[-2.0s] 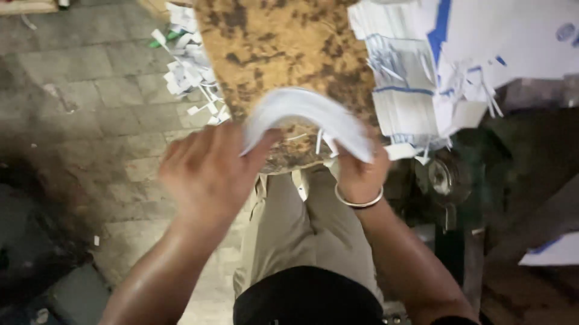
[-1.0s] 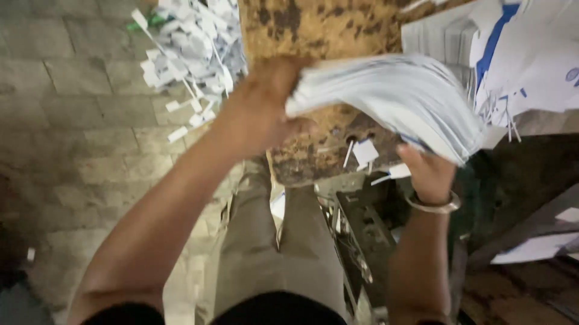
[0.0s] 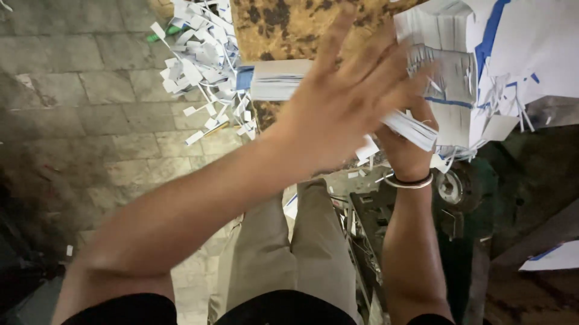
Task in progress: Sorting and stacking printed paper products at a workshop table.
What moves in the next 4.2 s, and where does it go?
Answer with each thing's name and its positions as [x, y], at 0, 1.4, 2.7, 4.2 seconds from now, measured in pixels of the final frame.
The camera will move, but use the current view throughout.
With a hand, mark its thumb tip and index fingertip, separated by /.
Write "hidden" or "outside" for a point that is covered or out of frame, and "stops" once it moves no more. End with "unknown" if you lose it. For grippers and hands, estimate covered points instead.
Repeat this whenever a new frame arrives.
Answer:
trimmed stack of white and blue envelope blanks: [344, 95] [346, 144] [319, 136] [322, 124]
left hand: [375, 106]/[400, 71] [310, 161]/[290, 131] [226, 144]/[257, 123] [271, 157]/[263, 132]
right hand: [370, 117]/[388, 105] [413, 146]/[403, 128] [350, 158]/[344, 142] [377, 130]/[393, 124]

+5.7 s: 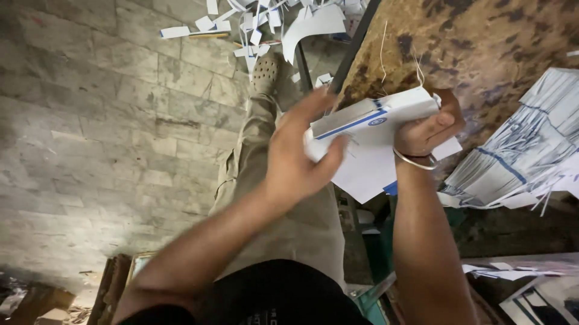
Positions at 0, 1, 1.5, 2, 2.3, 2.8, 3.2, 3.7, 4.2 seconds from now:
trimmed stack of white and blue envelope blanks: [373, 140] [386, 146] [387, 146] [385, 143] [378, 146] [361, 135] [355, 133] [348, 135] [348, 138]
right hand: [448, 118]/[423, 92] [403, 117]/[425, 81] [408, 112]/[420, 83] [396, 101]/[404, 88] [407, 103]/[415, 84] [380, 88]/[381, 77] [377, 74]/[381, 70] [381, 82]/[385, 78] [396, 73]/[404, 64]

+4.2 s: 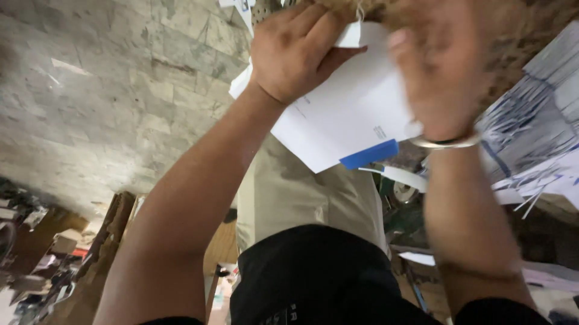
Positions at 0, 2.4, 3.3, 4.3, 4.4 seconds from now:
trimmed stack of white and blue envelope blanks: [339, 104] [389, 109] [373, 101] [379, 90] [381, 90]
left hand: [359, 49]/[352, 16] [422, 39]/[422, 31] [318, 82]/[321, 76] [293, 62]/[295, 63] [299, 67]/[300, 76]
right hand: [418, 21]/[431, 11] [477, 59]/[459, 38] [465, 61]/[451, 52] [495, 39]/[478, 40] [494, 45]/[479, 44]

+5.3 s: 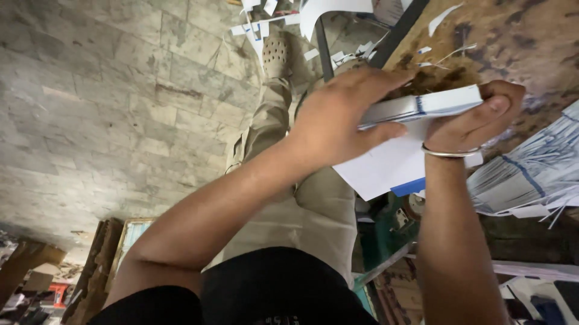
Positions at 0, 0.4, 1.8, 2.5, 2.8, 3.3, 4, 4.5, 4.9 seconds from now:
trimmed stack of white and blue envelope blanks: [407, 135] [408, 148] [417, 243] [415, 169] [410, 150] [400, 145] [387, 138] [438, 150] outside
left hand: [405, 132]/[409, 74] [378, 146]/[364, 117] [365, 209]/[367, 184] [391, 215]/[393, 178] [364, 182]/[396, 165] [377, 169]/[409, 166] [366, 172]/[395, 159] [464, 202]/[471, 180] outside
right hand: [500, 103]/[481, 97] [474, 129]/[468, 98] outside [447, 215]/[483, 204] [421, 185]/[454, 180] [403, 168]/[416, 162] [396, 163]/[410, 153] [455, 188]/[470, 178] outside

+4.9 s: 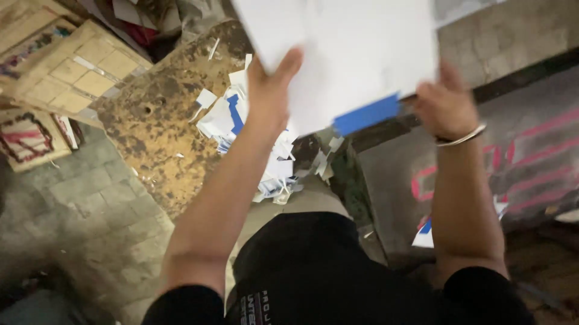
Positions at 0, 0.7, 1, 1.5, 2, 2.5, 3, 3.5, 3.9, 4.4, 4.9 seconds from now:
trimmed stack of white and blue envelope blanks: [348, 59] [375, 59] [371, 61] [325, 73] [325, 73] [325, 73] [325, 73] hidden hidden hidden hidden
large pile of untrimmed die-cut printed sheets: [249, 131] [249, 131] [249, 131] [249, 131] [217, 155] [218, 152] [193, 159] [172, 179] [168, 173] [169, 174] [156, 169]
left hand: [299, 52]/[292, 37] [315, 43]/[318, 51] [314, 48]/[316, 63] [211, 197]/[182, 190] [208, 192]/[190, 201] [201, 189]/[199, 203] [194, 208]/[179, 211] [184, 218]/[165, 211] [192, 212]/[174, 214] [183, 219]/[172, 213] [155, 227]/[161, 206]
right hand: [427, 81]/[411, 48] [423, 42]/[422, 38] [411, 58]/[419, 41] [290, 143]/[303, 127] [270, 134]/[275, 112] [256, 112]/[259, 104] [241, 139]/[245, 119] [209, 174]/[207, 148] [181, 170]/[169, 144] [182, 171]/[185, 139] [181, 168]/[182, 136]

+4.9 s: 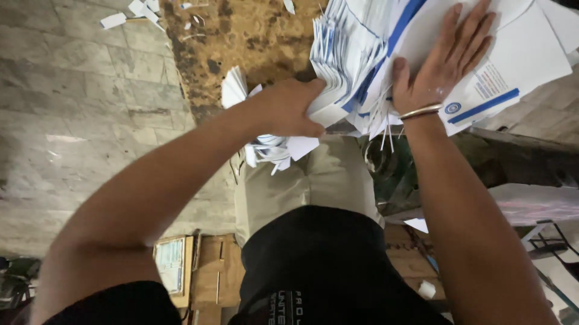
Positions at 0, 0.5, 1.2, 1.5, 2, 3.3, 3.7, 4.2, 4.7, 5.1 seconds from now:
large pile of untrimmed die-cut printed sheets: [425, 63] [425, 73] [418, 69] [422, 67] [425, 78] [430, 93] [426, 95] [444, 98] [449, 99] [450, 98]
left hand: [321, 133]/[318, 91] [315, 140]/[325, 92] [357, 124]/[323, 103] [346, 134]/[328, 95] [341, 138]/[341, 90] [434, 44]/[408, 48] [475, 79]/[426, 78] [482, 88]/[462, 34] [477, 79]/[470, 39] [501, 85]/[461, 103]
right hand: [401, 57]/[460, 8] [412, 65]/[471, 12] [409, 60]/[469, 13] [415, 72]/[486, 14] [428, 74]/[489, 19] [435, 138]/[478, 89] [507, 39]/[519, 21] [552, 66]/[536, 59] [532, 59]/[570, 7] [555, 37]/[518, 33]

